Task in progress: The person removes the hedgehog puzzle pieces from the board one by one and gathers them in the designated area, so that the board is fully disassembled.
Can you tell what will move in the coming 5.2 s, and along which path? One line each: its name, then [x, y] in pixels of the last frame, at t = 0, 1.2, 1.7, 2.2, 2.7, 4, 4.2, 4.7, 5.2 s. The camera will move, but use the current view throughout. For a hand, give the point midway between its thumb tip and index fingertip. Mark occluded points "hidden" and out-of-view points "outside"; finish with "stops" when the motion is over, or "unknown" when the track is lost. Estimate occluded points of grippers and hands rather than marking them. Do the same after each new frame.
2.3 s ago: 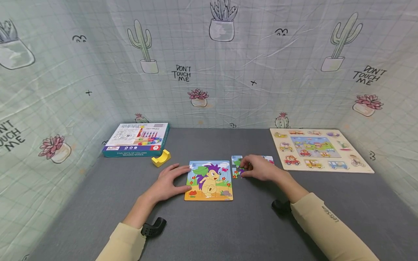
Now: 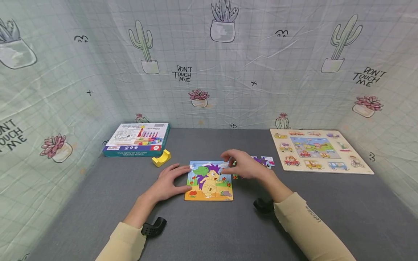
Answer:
jigsaw piece with hedgehog face: [210, 179] [210, 179] [209, 179] [210, 177] [210, 176] [226, 170] [234, 171] [246, 172] [256, 173]
right hand: [220, 166] [206, 177] [206, 178] [205, 177] [203, 176] [221, 164] [229, 164] [243, 164] [252, 165]

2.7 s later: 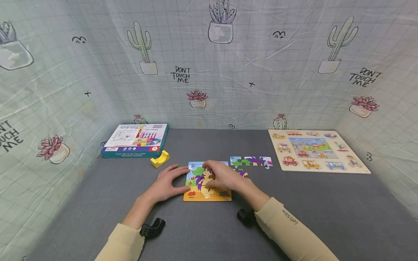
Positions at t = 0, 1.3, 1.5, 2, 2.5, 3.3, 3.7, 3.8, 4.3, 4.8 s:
jigsaw piece with hedgehog face: [208, 176] [224, 170] [232, 171] [245, 172] [254, 173] stops
right hand: [201, 177] [219, 165] [227, 164] [241, 165] [250, 166] [251, 170] [250, 171] [250, 171] [250, 172] [249, 168]

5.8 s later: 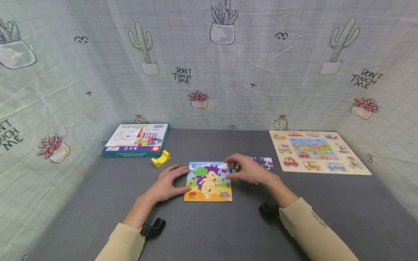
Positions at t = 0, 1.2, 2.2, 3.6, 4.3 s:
jigsaw piece with hedgehog paw, sky and flower: [223, 181] [223, 181] [222, 176] [256, 170] [273, 173]
right hand: [224, 171] [216, 182] [216, 178] [253, 167] [270, 172]

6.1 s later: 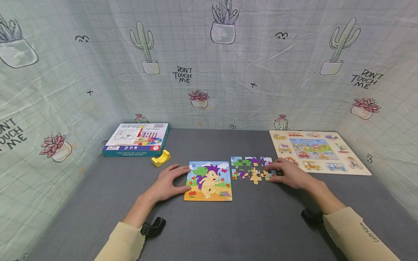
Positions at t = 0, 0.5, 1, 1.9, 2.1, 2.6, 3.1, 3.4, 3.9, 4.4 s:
right hand: [266, 176] [265, 169] [249, 164] [207, 169] [201, 173] [194, 183] [194, 186] stops

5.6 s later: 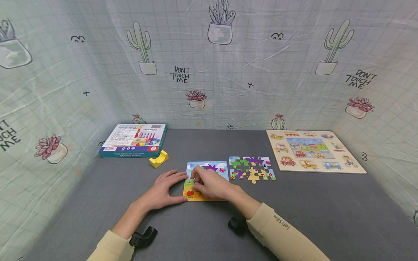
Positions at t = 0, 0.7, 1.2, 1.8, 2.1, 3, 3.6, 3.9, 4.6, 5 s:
jigsaw corner piece with red apples: [192, 190] [200, 188] [216, 187] [233, 187] [237, 189] stops
right hand: [190, 185] [200, 180] [216, 181] [232, 181] [235, 184] [236, 186] [236, 184] [230, 179] [207, 179] [203, 186]

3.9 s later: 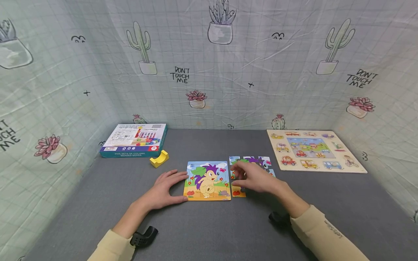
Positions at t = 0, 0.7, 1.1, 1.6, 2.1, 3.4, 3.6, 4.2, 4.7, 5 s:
jigsaw piece with hedgehog belly and feet: [208, 192] [208, 192] [208, 192] [207, 191] [207, 190] [206, 186] [211, 183] [229, 180] [244, 182] [253, 186]
right hand: [230, 179] [207, 179] [204, 186] [207, 192] [208, 191] [209, 184] [214, 180] [232, 178] [248, 181] [255, 185]

